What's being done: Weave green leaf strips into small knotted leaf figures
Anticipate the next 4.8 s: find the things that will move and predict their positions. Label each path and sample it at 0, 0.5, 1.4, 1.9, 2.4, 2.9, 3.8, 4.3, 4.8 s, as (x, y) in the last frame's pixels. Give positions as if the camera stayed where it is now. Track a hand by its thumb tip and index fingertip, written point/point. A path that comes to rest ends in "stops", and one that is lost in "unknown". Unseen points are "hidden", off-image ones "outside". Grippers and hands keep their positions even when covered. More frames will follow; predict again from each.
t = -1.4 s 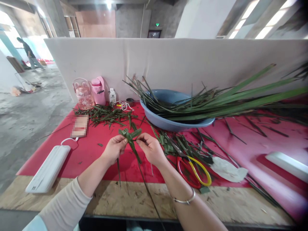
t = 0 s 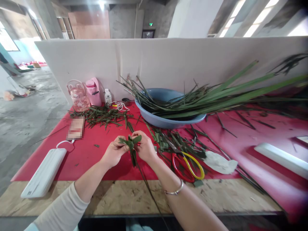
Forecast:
woven green leaf figure: (131, 144) (126, 139) (127, 141) (130, 143) (126, 135) (127, 137) stops
left hand: (130, 146)/(130, 146) (124, 139)/(124, 142) (127, 144)/(128, 145) (130, 146)/(130, 143) (126, 141)/(125, 140) (126, 139)/(124, 139) (126, 140)/(126, 142) (126, 141)/(128, 139) (125, 139)/(126, 141)
right hand: (133, 143)/(130, 142) (126, 143)/(126, 143) (128, 144)/(128, 145) (127, 145)/(130, 140) (132, 140)/(134, 135) (129, 140)/(125, 138) (127, 141)/(125, 140) (127, 139)/(128, 142) (129, 141)/(127, 142)

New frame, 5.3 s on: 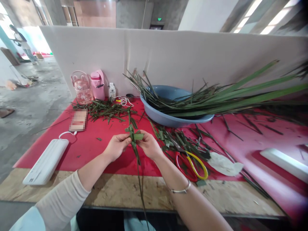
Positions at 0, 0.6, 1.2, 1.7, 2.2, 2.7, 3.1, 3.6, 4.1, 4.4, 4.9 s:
woven green leaf figure: (133, 137) (133, 136) (129, 132) (137, 130) (135, 133) (131, 132) (130, 134) (132, 135) (133, 136) (135, 138) (134, 134)
left hand: (133, 138)/(135, 137) (131, 138)/(132, 136) (130, 135)/(128, 138) (126, 134)/(137, 135) (135, 137)/(136, 135) (133, 134)/(135, 135) (132, 135)/(131, 137) (134, 136)/(129, 139) (136, 137)/(133, 141) (137, 139)/(136, 141) (134, 137)/(132, 140)
right hand: (132, 139)/(133, 137) (133, 138)/(130, 137) (131, 135)/(130, 137) (140, 128)/(139, 132) (136, 134)/(135, 138) (132, 134)/(130, 140) (144, 134)/(144, 129) (136, 136)/(138, 130) (135, 139)/(140, 136) (141, 144)/(142, 133) (134, 140)/(141, 139)

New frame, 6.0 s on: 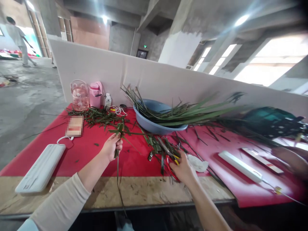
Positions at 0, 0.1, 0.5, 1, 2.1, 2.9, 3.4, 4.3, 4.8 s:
woven green leaf figure: (120, 132) (120, 130) (119, 130) (119, 130) (117, 130) (128, 138) (126, 138) (120, 137) (125, 139)
red and yellow handled scissors: (172, 158) (174, 159) (140, 160) (141, 154) (149, 155) (159, 152) stops
left hand: (122, 133)/(121, 134) (121, 132)/(121, 133) (120, 131)/(120, 131) (121, 131)/(118, 135) (120, 129)/(117, 133) (127, 139)/(125, 143) (129, 140)/(127, 141) (123, 138)/(121, 140) (128, 140)/(126, 139)
right hand: (171, 160)/(175, 150) (168, 161)/(172, 152) (133, 156)/(134, 152) (138, 147)/(138, 153) (144, 150)/(145, 148) (134, 143)/(127, 144) (129, 145)/(124, 145) (126, 144)/(121, 145) (129, 138)/(129, 138)

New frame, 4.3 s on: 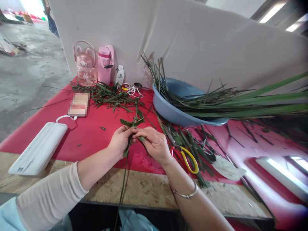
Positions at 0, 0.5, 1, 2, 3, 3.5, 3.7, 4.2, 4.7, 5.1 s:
woven green leaf figure: (133, 126) (139, 129) (143, 133) (144, 127) (141, 123) (141, 126) (142, 126) (144, 127) (144, 127) (142, 125)
left hand: (137, 127)/(134, 130) (144, 131)/(140, 128) (148, 136)/(145, 133) (147, 131)/(142, 121) (144, 128)/(140, 119) (140, 131)/(139, 120) (142, 132)/(141, 121) (141, 134)/(144, 122) (143, 133)/(142, 126) (143, 129)/(140, 128)
right hand: (140, 136)/(134, 137) (146, 129)/(145, 129) (147, 127)/(146, 127) (152, 128)/(149, 127) (150, 129)/(145, 129) (143, 128)/(142, 132) (144, 128)/(143, 134) (147, 127)/(145, 132) (147, 129)/(146, 133) (149, 130)/(148, 133)

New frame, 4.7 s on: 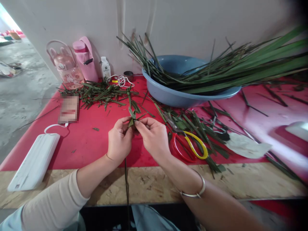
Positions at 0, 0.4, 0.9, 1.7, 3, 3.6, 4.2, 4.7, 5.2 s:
woven green leaf figure: (132, 120) (130, 118) (130, 119) (134, 129) (134, 129) (135, 126) (135, 130) (138, 127) (134, 128)
left hand: (134, 127)/(131, 119) (133, 122)/(131, 121) (132, 121)/(128, 120) (136, 134)/(138, 135) (137, 132)/(138, 128) (134, 130)/(134, 126) (133, 134)/(134, 127) (138, 130)/(135, 127) (135, 130)/(132, 125)
right hand: (135, 121)/(136, 126) (137, 122)/(137, 126) (138, 124)/(134, 124) (135, 130)/(130, 129) (144, 130)/(139, 127) (156, 130)/(147, 133) (140, 132)/(138, 125) (141, 122)/(142, 123) (140, 126)/(140, 127)

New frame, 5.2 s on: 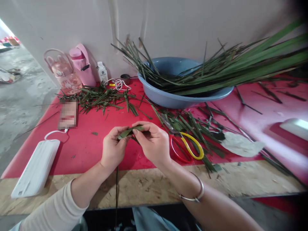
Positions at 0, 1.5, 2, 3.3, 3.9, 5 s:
woven green leaf figure: (130, 132) (134, 135) (130, 141) (130, 139) (124, 134) (134, 133)
left hand: (131, 134)/(128, 129) (132, 139)/(135, 138) (130, 137)/(131, 136) (129, 140)/(126, 136) (123, 130)/(120, 128) (122, 128)/(121, 117)
right hand: (135, 130)/(136, 132) (137, 130)/(137, 129) (130, 134)/(131, 135) (133, 148)/(132, 145) (132, 131)/(134, 134) (136, 127)/(144, 122)

